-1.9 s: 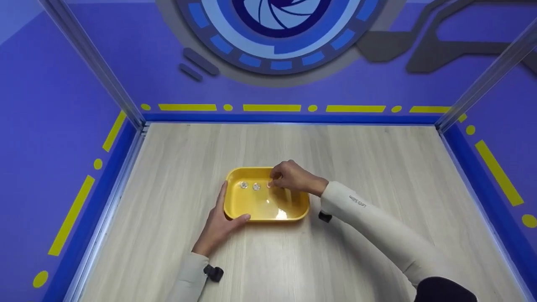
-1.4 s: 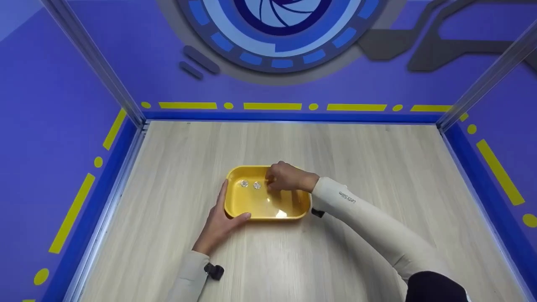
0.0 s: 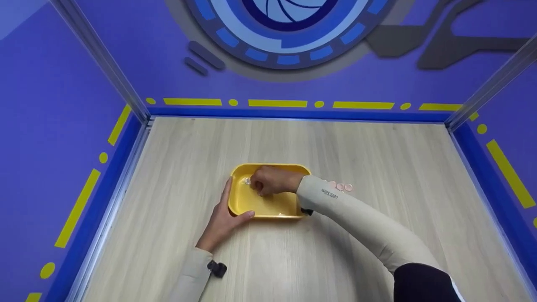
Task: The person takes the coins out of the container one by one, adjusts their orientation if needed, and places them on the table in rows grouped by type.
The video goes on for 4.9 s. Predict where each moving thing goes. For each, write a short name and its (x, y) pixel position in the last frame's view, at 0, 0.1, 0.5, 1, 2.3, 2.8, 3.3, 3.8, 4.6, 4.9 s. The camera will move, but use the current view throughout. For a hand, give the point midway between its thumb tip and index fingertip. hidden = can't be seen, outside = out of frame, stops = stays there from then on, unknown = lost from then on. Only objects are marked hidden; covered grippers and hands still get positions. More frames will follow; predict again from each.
copper coin: hidden hidden hidden hidden (312, 184) (332, 185) (348, 187) (355, 187) stops
right hand: (260, 195) (260, 195) (261, 195) (266, 190) (315, 184) (336, 187) (351, 189) (357, 189) stops

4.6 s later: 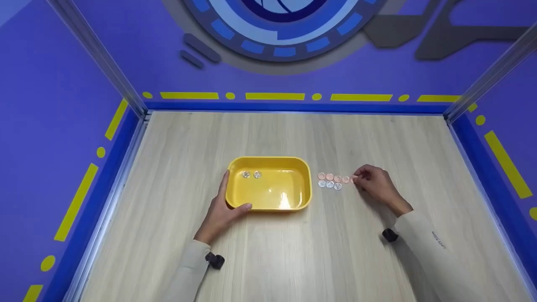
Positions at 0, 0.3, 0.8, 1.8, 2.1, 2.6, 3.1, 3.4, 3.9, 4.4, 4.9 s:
right hand: (356, 181) (356, 182) (349, 178) (302, 170) (291, 170) (278, 174) (266, 175) (260, 177) (259, 178) (259, 182) (259, 189)

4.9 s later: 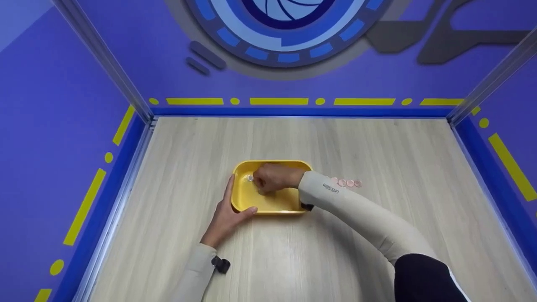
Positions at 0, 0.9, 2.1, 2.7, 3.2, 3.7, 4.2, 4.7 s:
silver coin: hidden (271, 190) (294, 190) (309, 188) (325, 189) (344, 192) (350, 191) (350, 190)
right hand: (264, 193) (272, 192) (297, 192) (310, 191) (328, 191) (347, 194) (352, 193) (355, 192)

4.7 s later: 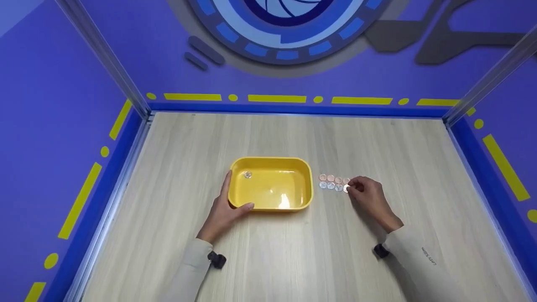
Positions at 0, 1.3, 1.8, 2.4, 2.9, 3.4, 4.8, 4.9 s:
right hand: (351, 190) (346, 186) (328, 179) (297, 175) (283, 175) (272, 174) (256, 180) (255, 180)

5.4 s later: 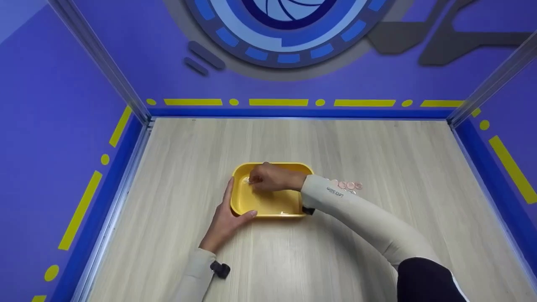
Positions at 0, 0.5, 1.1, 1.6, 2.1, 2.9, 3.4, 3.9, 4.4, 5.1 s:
silver coin: (249, 181) (250, 181) (244, 188) (244, 189) (245, 190) (263, 186) (275, 188) (287, 189) (305, 186) (333, 184)
right hand: (255, 188) (256, 189) (248, 193) (247, 192) (247, 191) (267, 186) (278, 189) (293, 193) (309, 191) (338, 187)

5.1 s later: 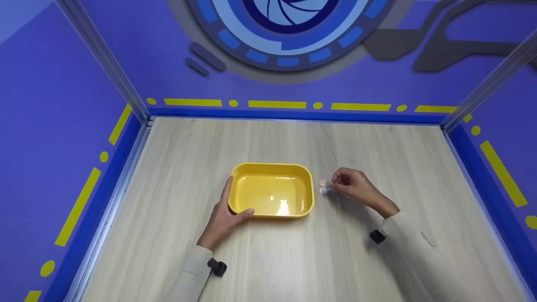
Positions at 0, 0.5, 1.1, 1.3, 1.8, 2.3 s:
silver coin: (329, 185) (349, 193) (356, 195) stops
right hand: (334, 188) (354, 197) (360, 199) stops

